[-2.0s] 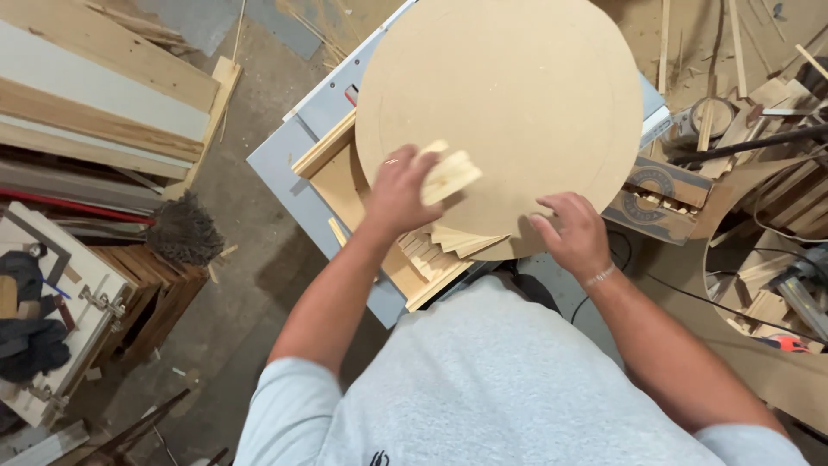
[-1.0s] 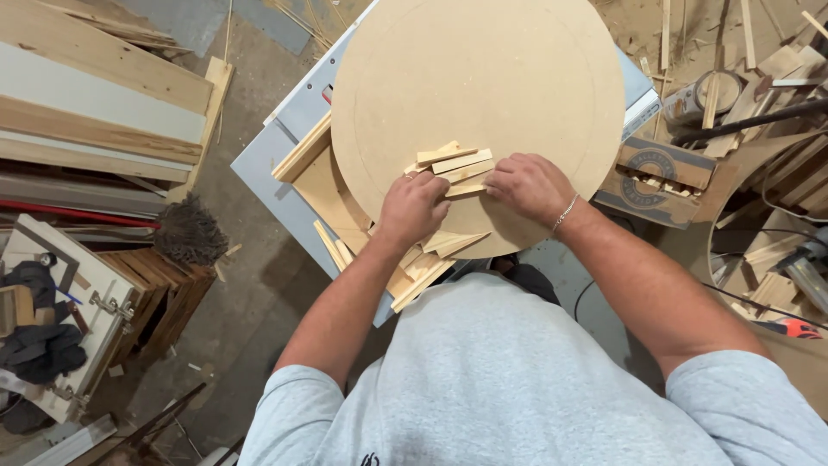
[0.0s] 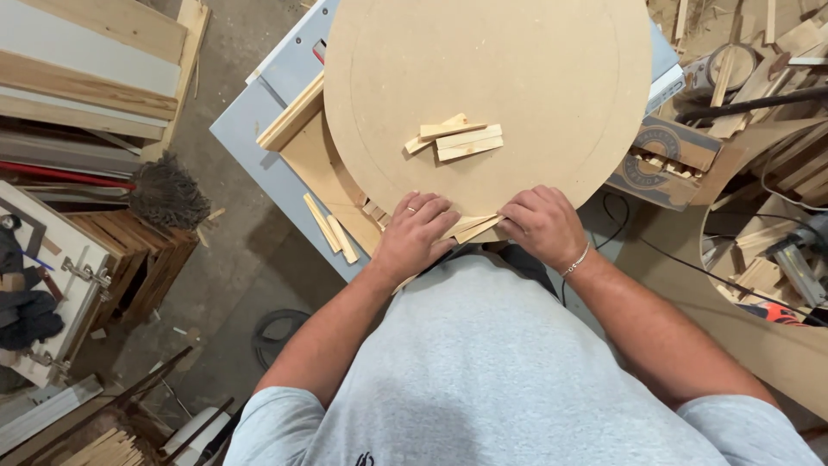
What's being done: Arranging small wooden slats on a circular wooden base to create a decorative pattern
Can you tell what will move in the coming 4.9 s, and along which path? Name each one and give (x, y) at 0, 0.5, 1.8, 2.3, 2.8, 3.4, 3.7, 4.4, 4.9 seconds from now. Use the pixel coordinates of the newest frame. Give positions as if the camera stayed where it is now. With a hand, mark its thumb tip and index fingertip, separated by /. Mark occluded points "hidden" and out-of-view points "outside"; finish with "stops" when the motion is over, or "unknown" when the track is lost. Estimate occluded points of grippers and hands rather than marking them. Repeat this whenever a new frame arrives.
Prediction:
tapered wooden slat: (479, 229) (478, 227) (487, 225) (481, 227) (485, 226) (486, 226) (486, 226) (495, 220) (498, 219)
fanned bunch of wooden slats: (461, 225) (453, 225) (446, 222) (445, 223) (444, 222) (440, 222) (441, 221) (443, 217) (442, 213)
left hand: (457, 245)/(458, 217) (459, 253)/(452, 207) (431, 242)/(434, 209) (424, 237)/(432, 209) (421, 231)/(429, 206) (411, 231)/(421, 205) (413, 231)/(422, 205) (427, 238)/(427, 197) (483, 240)/(477, 211)
right hand: (499, 219)/(505, 214) (490, 228)/(492, 204) (499, 227)/(504, 210) (486, 228)/(489, 215) (491, 228)/(495, 215) (494, 228)/(498, 212) (497, 226)/(499, 213) (507, 221)/(517, 198) (517, 213)/(525, 202)

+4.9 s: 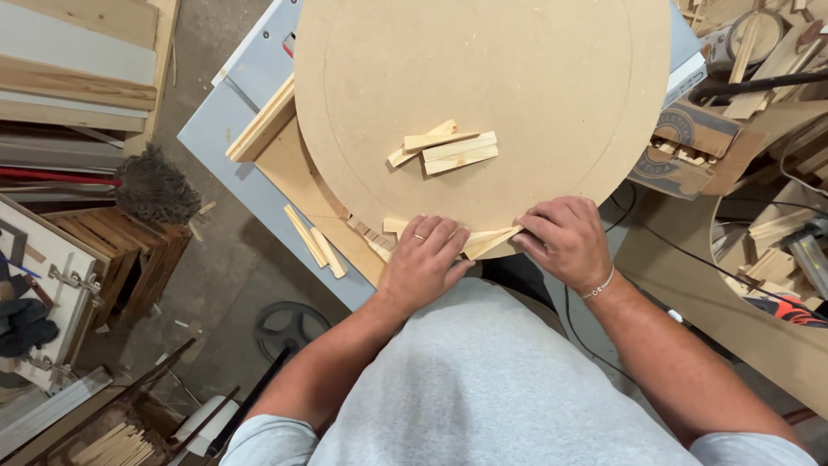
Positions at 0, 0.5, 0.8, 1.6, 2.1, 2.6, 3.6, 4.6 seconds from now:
tapered wooden slat: (490, 242) (491, 242) (492, 239) (456, 246) (454, 247) (454, 246) (490, 243) (494, 241)
tapered wooden slat: (439, 140) (439, 140) (439, 140) (439, 140) (439, 140) (439, 140) (467, 157) (536, 234)
left hand: (475, 262)/(468, 232) (473, 258)/(469, 234) (464, 264)/(457, 227) (384, 237)/(400, 217) (387, 229)/(395, 220) (388, 240)/(395, 219) (459, 183)/(449, 181) (474, 258)/(472, 236)
right hand: (512, 232)/(520, 222) (514, 227)/(520, 219) (513, 232)/(524, 210) (460, 258)/(462, 241) (460, 251)/(459, 240) (460, 251)/(460, 240) (493, 164)/(499, 153) (550, 230)/(555, 209)

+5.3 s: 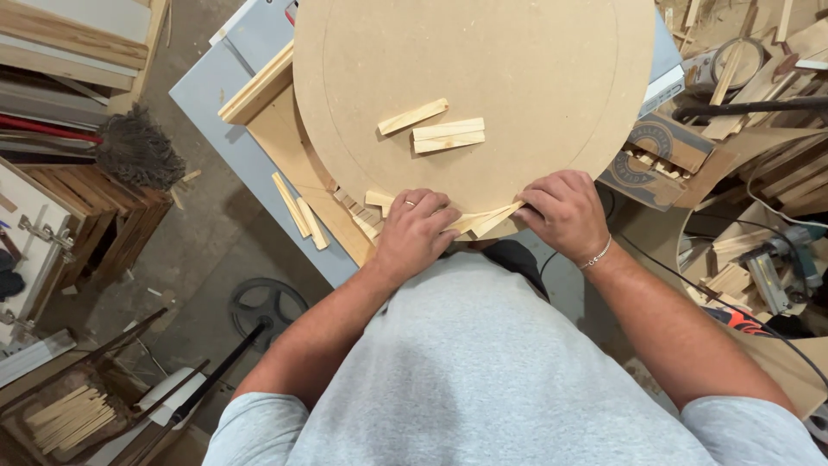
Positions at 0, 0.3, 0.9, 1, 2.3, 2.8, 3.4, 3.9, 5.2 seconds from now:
left hand: (457, 235)/(456, 218) (457, 235)/(456, 218) (454, 251)/(454, 212) (452, 253)/(455, 212) (451, 246)/(455, 218) (426, 220)/(419, 183) (460, 249)/(461, 216) (384, 183)/(374, 164) (356, 176)/(357, 169)
right hand: (514, 207)/(523, 197) (515, 206)/(522, 195) (521, 209)/(534, 189) (519, 209)/(532, 190) (515, 206)/(527, 195) (537, 203)/(555, 174) (545, 202)/(555, 185) (560, 187)/(569, 177) (461, 253)/(439, 238)

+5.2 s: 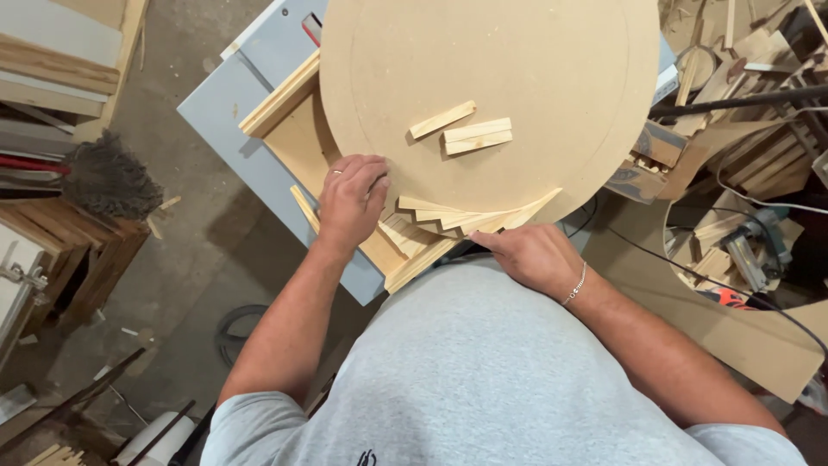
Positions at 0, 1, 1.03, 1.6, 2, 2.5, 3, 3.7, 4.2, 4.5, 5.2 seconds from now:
right hand: (499, 248)/(475, 236) (515, 204)/(519, 176) (527, 201)/(535, 172) (626, 154)/(618, 149) (626, 152)/(618, 149) (641, 143)/(619, 141) (639, 137)/(619, 135) (642, 112)/(614, 84) (625, 0)/outside outside outside

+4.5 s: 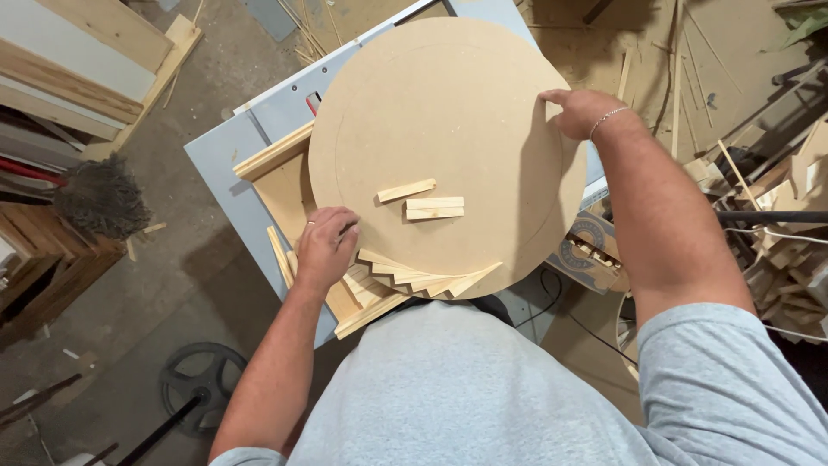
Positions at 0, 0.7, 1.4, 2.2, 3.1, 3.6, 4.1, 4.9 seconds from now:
left hand: (356, 230)/(358, 223) (353, 226)/(355, 221) (350, 225)/(353, 222) (350, 229)/(353, 226) (320, 140)/(342, 115) (339, 178)/(342, 117) (347, 221)/(333, 146) (364, 236)/(355, 217)
right hand: (560, 118)/(544, 93) (540, 92)/(527, 81) (449, 73)/(427, 43) (441, 78)/(427, 44) (439, 90)/(432, 53) (459, 117)/(453, 81) (498, 210)/(496, 175) (479, 298)/(486, 257)

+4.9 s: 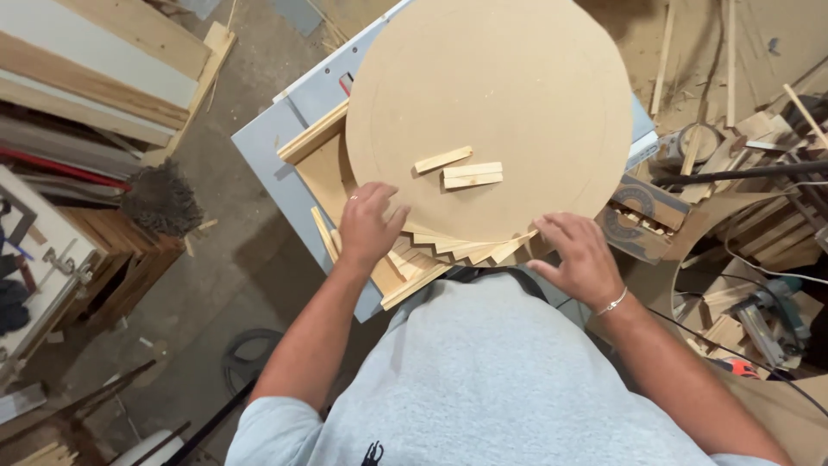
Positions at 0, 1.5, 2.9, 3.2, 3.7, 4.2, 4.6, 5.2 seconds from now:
tapered wooden slat: (442, 159) (442, 159) (442, 159) (442, 159) (442, 159) (390, 209) (376, 194) hidden
pair of wooden slats: (472, 175) (472, 175) (472, 175) (472, 175) (457, 199) (397, 219) (383, 206) (337, 230)
fanned bunch of wooden slats: (440, 243) (447, 250) (467, 248) (453, 243) (459, 245) (335, 204) (343, 184) (332, 196)
left hand: (408, 209)/(399, 190) (453, 269)/(437, 222) (466, 270)/(469, 223) (456, 269)/(421, 214) (443, 269)/(444, 229) (354, 228)/(316, 207) (351, 208)/(326, 182) (333, 215)/(333, 214)
right hand: (527, 264)/(533, 223) (507, 263)/(502, 225) (488, 252)/(488, 228) (484, 251)/(483, 232) (480, 220)/(476, 190) (424, 218)/(411, 205) (413, 203)/(399, 190) (351, 239)/(337, 215)

